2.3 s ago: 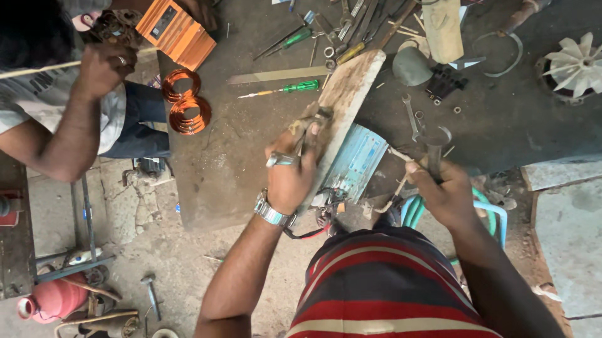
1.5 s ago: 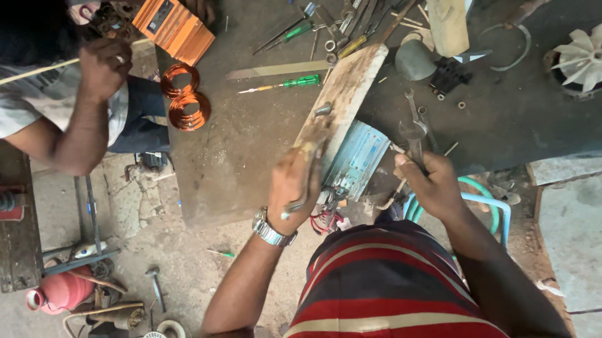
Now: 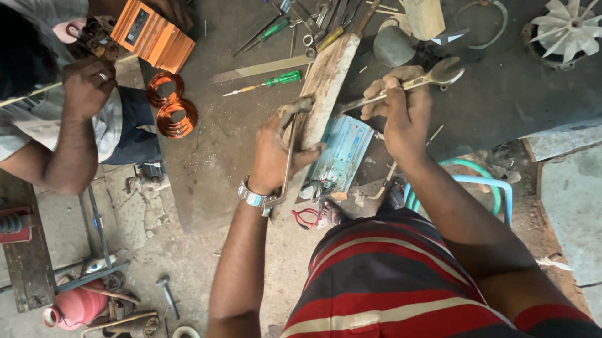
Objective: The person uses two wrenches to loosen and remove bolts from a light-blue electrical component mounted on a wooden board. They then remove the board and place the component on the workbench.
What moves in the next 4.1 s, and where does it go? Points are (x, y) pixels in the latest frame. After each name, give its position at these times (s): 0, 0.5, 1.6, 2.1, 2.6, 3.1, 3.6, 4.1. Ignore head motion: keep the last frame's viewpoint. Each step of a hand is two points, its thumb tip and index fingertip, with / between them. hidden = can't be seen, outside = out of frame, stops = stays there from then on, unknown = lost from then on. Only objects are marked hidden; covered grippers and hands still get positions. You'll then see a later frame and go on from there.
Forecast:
offset ring wrench: (289, 158) (289, 159) (287, 168) (288, 168) (288, 170) (285, 172) (286, 169) (289, 164)
large open-end wrench: (395, 91) (384, 111) (387, 145) (384, 135) (378, 130) (367, 144) (367, 138) (367, 134)
wooden board: (318, 108) (316, 107) (321, 116) (318, 117) (318, 120) (316, 120) (313, 117) (309, 117)
left hand: (326, 150)/(308, 105) (322, 146)/(310, 105) (327, 152)/(316, 113) (327, 153)/(317, 114) (326, 148)/(317, 116) (328, 151)/(318, 120) (324, 150)/(308, 123) (288, 222)/(293, 193)
right hand: (390, 80)/(390, 79) (373, 105)/(365, 108) (370, 140)/(364, 138) (381, 148)/(374, 138) (402, 159)/(405, 148) (370, 182)/(407, 181) (381, 172)/(412, 170) (383, 168)/(391, 163)

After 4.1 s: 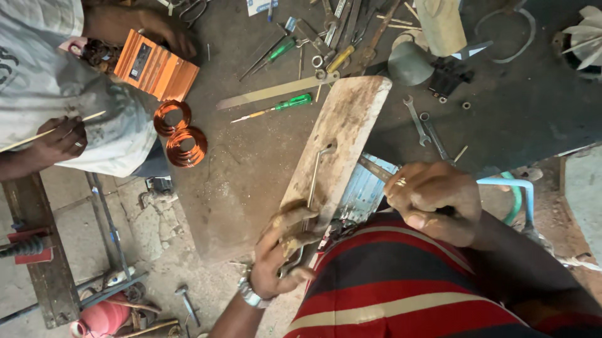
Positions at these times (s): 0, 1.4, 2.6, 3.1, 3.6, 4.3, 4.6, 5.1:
offset ring wrench: (309, 207) (321, 218) (322, 205) (327, 208) (325, 207) (313, 205) stops
large open-end wrench: (393, 180) (388, 186) (349, 217) (364, 208) (416, 179) (398, 178) (377, 199) (371, 203)
wooden board: (327, 158) (333, 159) (331, 155) (343, 163) (345, 164) (336, 160) stops
left hand: (313, 273)/(315, 235) (320, 286)/(320, 283) (334, 244)/(323, 261) (317, 247)/(300, 261) (329, 248)/(304, 253) (288, 245)/(282, 254) (296, 242)/(289, 258) (324, 238)/(304, 256)
right hand: (414, 219)/(422, 212) (400, 269)/(424, 252) (323, 290)/(318, 280) (349, 270)/(373, 265) (479, 179)/(465, 194) (429, 190)/(430, 181) (371, 234)/(385, 242) (368, 256)/(370, 259)

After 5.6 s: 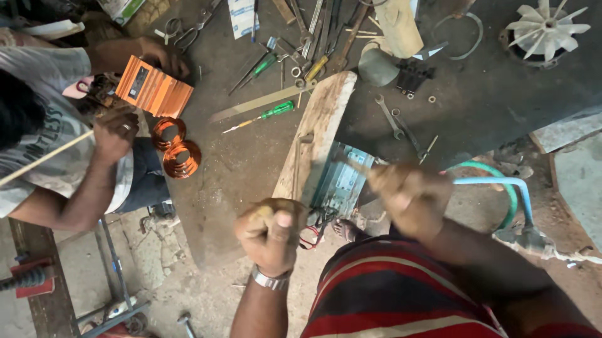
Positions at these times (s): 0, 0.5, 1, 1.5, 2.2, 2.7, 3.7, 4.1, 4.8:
large open-end wrench: (371, 174) (375, 143) (340, 192) (367, 182) (371, 147) (337, 198) (366, 151) (331, 199) (369, 153)
left hand: (283, 216)/(273, 238) (263, 218)/(260, 238) (264, 217)/(261, 242) (285, 217)/(275, 245) (281, 216)/(267, 243) (296, 212)/(277, 241) (291, 220)/(269, 244) (296, 221)/(277, 248) (306, 222)/(284, 249)
right hand: (388, 197)/(398, 203) (413, 131)/(417, 140) (333, 247)/(342, 248) (383, 227)/(390, 232) (406, 144)/(411, 141) (328, 254)/(340, 251) (395, 168)/(410, 165) (308, 251)/(323, 249) (392, 175)/(410, 176)

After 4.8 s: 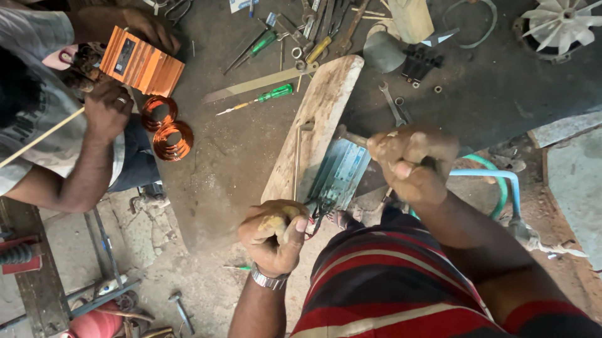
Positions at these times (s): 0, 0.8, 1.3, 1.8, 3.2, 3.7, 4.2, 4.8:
large open-end wrench: (373, 145) (338, 183) (374, 138) (368, 142) (368, 143) (360, 183) (382, 135) (343, 174)
left hand: (304, 215)/(280, 241) (302, 211)/(281, 238) (300, 209)/(278, 236) (295, 210)/(276, 236) (304, 216)/(283, 241) (303, 211)/(282, 238) (293, 212)/(271, 234) (288, 210)/(268, 233)
right hand: (395, 169)/(414, 171) (330, 242)/(345, 240) (414, 138)/(423, 135) (394, 161)/(403, 164) (398, 163)/(406, 166) (362, 239)/(371, 238) (424, 139)/(427, 140) (333, 224)/(348, 225)

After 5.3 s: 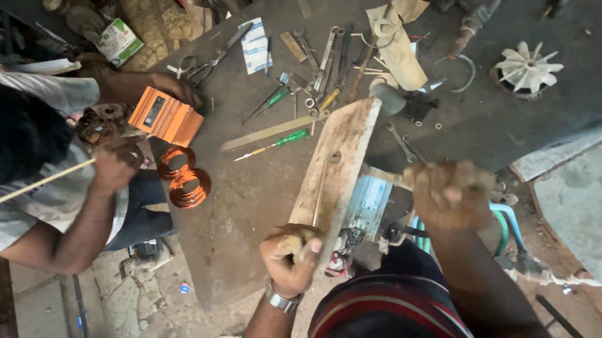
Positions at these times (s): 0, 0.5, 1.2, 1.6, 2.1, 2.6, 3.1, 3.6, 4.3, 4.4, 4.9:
offset ring wrench: (318, 205) (320, 206) (328, 206) (327, 207) (330, 207) stops
large open-end wrench: (404, 181) (394, 174) (400, 159) (363, 213) (398, 164) (352, 215) (399, 163) (398, 176) (395, 174) (381, 196) (406, 170)
light-blue electrical component: (368, 207) (370, 201) (375, 196) stops
left hand: (316, 239)/(292, 262) (308, 239)/(290, 267) (328, 245)/(306, 271) (329, 243)/(307, 271) (337, 242)/(315, 270) (340, 240)/(319, 271) (345, 239)/(326, 267) (348, 240)/(328, 269) (343, 241)/(323, 270) (341, 242)/(323, 272) (346, 239)/(323, 270)
right hand: (462, 196)/(450, 198) (413, 196)/(417, 203) (436, 150)/(442, 159) (363, 277)/(381, 269) (431, 166)/(440, 163) (366, 277)/(381, 269) (438, 160)/(440, 166) (424, 203)/(431, 209) (412, 195)/(424, 199) (390, 241)/(402, 243) (434, 186)/(449, 188)

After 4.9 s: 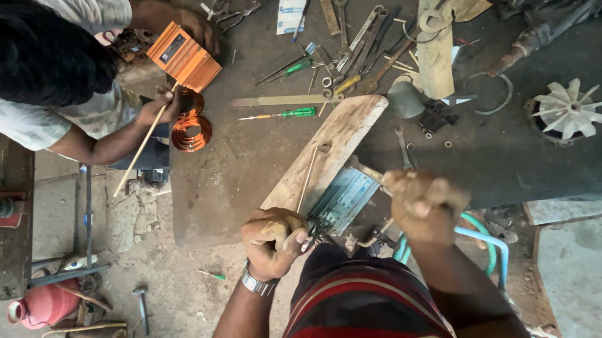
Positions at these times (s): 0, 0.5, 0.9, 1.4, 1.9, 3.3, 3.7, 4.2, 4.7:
large open-end wrench: (387, 180) (347, 205) (381, 185) (386, 175) (371, 197) (335, 216) (346, 218) (389, 182) (415, 150)
right hand: (407, 205)/(421, 211) (332, 255)/(333, 259) (403, 219)/(409, 222) (429, 191)/(433, 194) (381, 232)/(391, 243) (323, 237)/(325, 229) (323, 236)/(335, 232) (410, 197)/(404, 195) (433, 138)/(420, 139)

